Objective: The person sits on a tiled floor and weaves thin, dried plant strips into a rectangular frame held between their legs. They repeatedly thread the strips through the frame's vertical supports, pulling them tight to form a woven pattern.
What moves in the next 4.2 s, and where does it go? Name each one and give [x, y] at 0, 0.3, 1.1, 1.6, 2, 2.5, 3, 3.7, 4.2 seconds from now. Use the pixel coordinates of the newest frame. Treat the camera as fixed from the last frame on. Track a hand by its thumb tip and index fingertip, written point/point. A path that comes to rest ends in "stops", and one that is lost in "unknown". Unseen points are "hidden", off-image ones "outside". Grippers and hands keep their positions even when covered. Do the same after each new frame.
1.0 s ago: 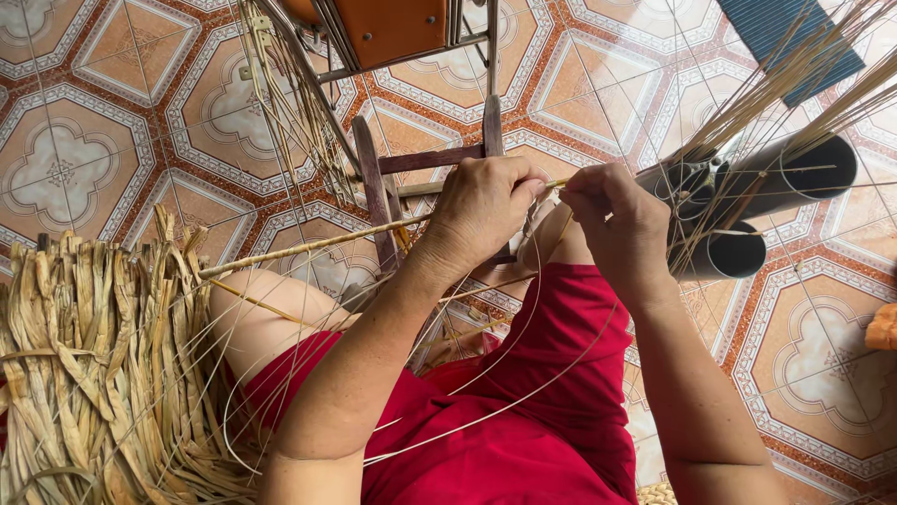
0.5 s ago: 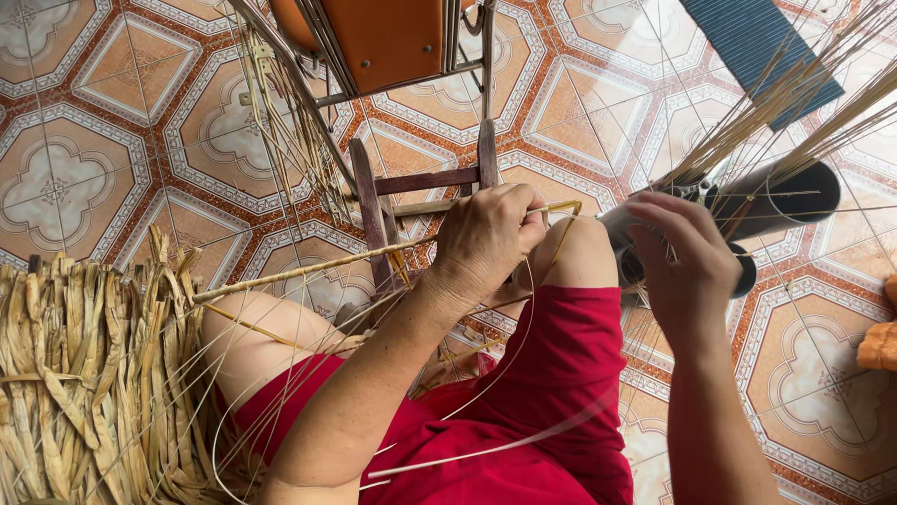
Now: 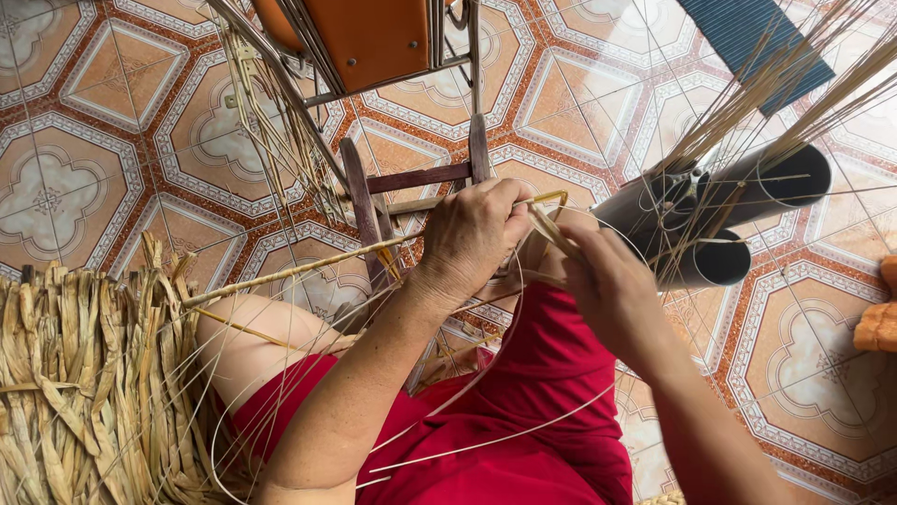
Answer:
flat dried plant strip: [556, 236] [574, 242] [625, 266] [663, 283] [607, 156] hidden hidden [571, 147] hidden
long thin pale cane strand: [561, 417] [562, 414] [559, 414] [563, 415] [565, 412] [606, 438] [575, 422] [583, 426] [588, 442]
left hand: [528, 205]/[523, 200] [527, 208]/[525, 201] [540, 209]/[529, 206] [541, 221]/[543, 209] [554, 204]/[545, 196] [547, 201]/[542, 196] [546, 202]/[534, 203] [552, 189]/[545, 194] [556, 190]/[546, 200]
right hand: [566, 258]/[564, 226] [600, 265]/[583, 251] [599, 209]/[579, 202] [639, 206]/[594, 208] [626, 141]/[590, 138] [585, 266]/[573, 257] [578, 244]/[575, 228] [634, 135]/[597, 148] [543, 276]/[539, 259]

